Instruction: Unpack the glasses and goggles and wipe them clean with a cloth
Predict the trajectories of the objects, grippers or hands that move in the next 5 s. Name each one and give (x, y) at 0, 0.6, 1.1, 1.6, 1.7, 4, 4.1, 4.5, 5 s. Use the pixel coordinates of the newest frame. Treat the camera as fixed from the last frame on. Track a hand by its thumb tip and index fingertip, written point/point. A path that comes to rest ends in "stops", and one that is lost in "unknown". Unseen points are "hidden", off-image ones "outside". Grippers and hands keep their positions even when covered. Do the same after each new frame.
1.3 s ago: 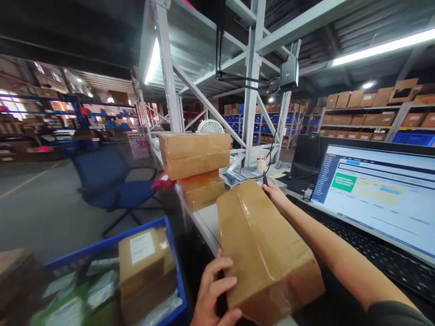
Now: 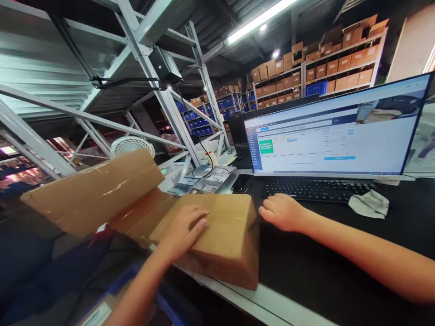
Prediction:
brown cardboard shipping box: (212, 237) (212, 237) (212, 237) (207, 236) (207, 237) (205, 243) (215, 241) (204, 242) (201, 239)
left hand: (205, 218)/(208, 214) (201, 218)/(204, 211) (208, 218)/(206, 212) (163, 240)/(175, 236) (160, 259)/(175, 242) (181, 218)/(177, 206) (166, 216)/(174, 216) (157, 224)/(166, 215) (182, 234)/(183, 230)
right hand: (264, 209)/(262, 211) (354, 206)/(358, 203) (336, 190)/(334, 185) (242, 204)/(231, 201) (244, 203)/(233, 199) unknown

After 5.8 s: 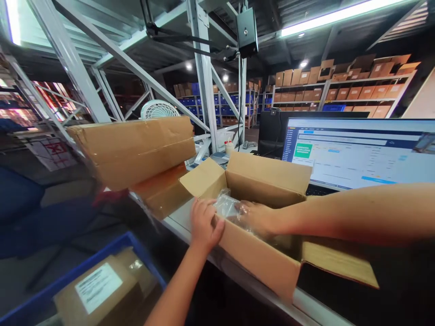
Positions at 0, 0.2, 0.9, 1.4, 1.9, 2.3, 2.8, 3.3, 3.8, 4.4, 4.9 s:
brown cardboard shipping box: (258, 222) (256, 222) (252, 224) (251, 220) (206, 202) (201, 181) (227, 184) stops
product box sleeve with glasses picture: hidden (230, 211) (245, 181) (275, 150) (399, 180) (386, 212) (362, 229) (386, 257) (366, 241) (351, 234) (371, 248)
clear plastic cushioning wrap: (230, 210) (239, 218) (273, 217) (273, 217) hidden hidden hidden hidden hidden hidden hidden
left hand: (221, 217)/(218, 217) (220, 218)/(218, 218) (230, 213)/(217, 215) (276, 290)/(279, 228) (250, 223)/(231, 198) (246, 184)/(230, 178) (350, 245)/(316, 198) (377, 279)/(371, 223) (342, 249)/(317, 210) (322, 219)/(313, 215) (323, 226)/(319, 229)
right hand: (247, 230)/(233, 216) (245, 237)/(236, 201) (265, 198)/(255, 154) (290, 171)/(298, 127) outside/(415, 173) (426, 234)/(416, 205) (381, 261)/(398, 257) (427, 251)/(394, 250) (414, 257)/(406, 258) (432, 254)/(433, 262) outside

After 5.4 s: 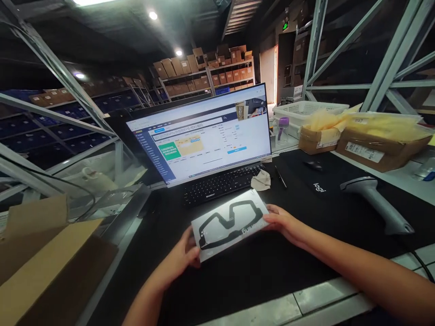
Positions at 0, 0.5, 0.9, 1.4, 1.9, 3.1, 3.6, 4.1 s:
product box sleeve with glasses picture: (230, 225) (235, 225) (238, 222) (234, 217) (229, 221) (193, 229) (153, 234) (130, 247)
white inner box tray: hidden hidden (277, 206) (280, 193) (282, 195) (260, 204) (262, 208) (280, 198)
left hand: (197, 245)/(200, 225) (216, 255)/(202, 219) (215, 257)/(201, 220) (211, 254)/(200, 217) (203, 256)/(195, 219) (164, 255)/(164, 223) (146, 246)/(98, 221) (132, 253)/(100, 241)
right hand: (262, 216)/(258, 210) (263, 205)/(254, 213) (266, 203)/(260, 211) (280, 189)/(279, 195) (286, 186)/(287, 194) (280, 191)/(274, 202) (281, 197)/(277, 203) (299, 194)/(289, 192)

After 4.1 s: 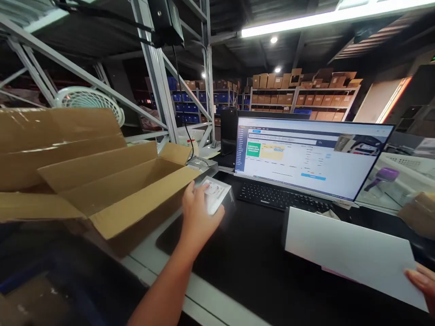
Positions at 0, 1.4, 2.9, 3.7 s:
product box sleeve with glasses picture: (216, 201) (225, 192) (220, 196) (220, 196)
white inner box tray: (350, 254) (271, 270) (292, 277) (276, 261)
small card packet: hidden (341, 294) (296, 223) (281, 271)
left hand: (218, 205)/(208, 186) (230, 199)/(216, 179) (253, 285)/(266, 223) (241, 266)/(261, 223)
right hand: (391, 268)/(371, 255) (342, 303)/(348, 282) (307, 229)/(296, 223) (327, 271)/(305, 227)

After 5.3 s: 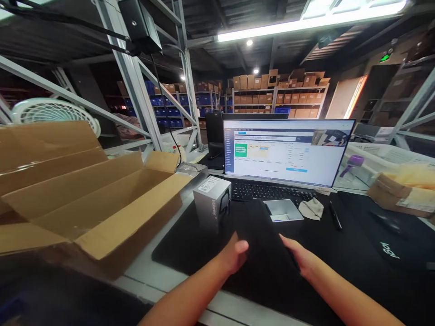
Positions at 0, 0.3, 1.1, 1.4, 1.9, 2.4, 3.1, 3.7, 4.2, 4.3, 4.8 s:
black zippered glasses case: (262, 244) (260, 233) (250, 223) (236, 219) (257, 220) (263, 266) (283, 249) stops
grey drawstring cloth pouch: hidden hidden hidden hidden (260, 214) (264, 241) (295, 216) (275, 231) (264, 233) stops
left hand: (249, 246)/(266, 229) (261, 257)/(247, 211) (252, 227)/(238, 204) (225, 200)/(228, 197) (246, 207)/(247, 204) (284, 289)/(274, 257) (294, 283)/(288, 290) (276, 241)/(261, 210) (258, 236)/(253, 218) (257, 236)/(256, 220) (253, 232)/(252, 216)

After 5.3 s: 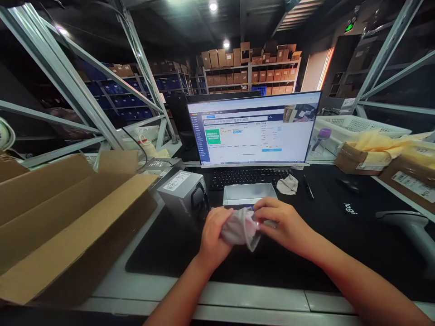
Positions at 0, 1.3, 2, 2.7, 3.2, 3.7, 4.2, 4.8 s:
grey drawstring cloth pouch: (240, 227) (220, 230) stops
pink-framed sports sunglasses: (252, 222) (259, 182) (260, 188) (245, 192) (217, 149) (243, 163) (275, 177) (258, 191)
white protective lens sleeve: hidden hidden hidden (294, 199) (256, 219) (262, 220) (271, 221) (271, 221)
left hand: (237, 228)/(232, 210) (207, 238)/(201, 217) (254, 201)/(255, 194) (241, 191)/(237, 192) (195, 158)/(195, 166) (228, 171)/(230, 178) (260, 207)/(264, 199) (249, 194)/(251, 183)
right hand: (259, 220)/(254, 223) (282, 180)/(282, 178) (273, 194)/(271, 177) (288, 190)/(285, 200) (269, 218)/(267, 216) (260, 202)/(243, 195) (310, 166)/(302, 165) (289, 172)/(283, 172)

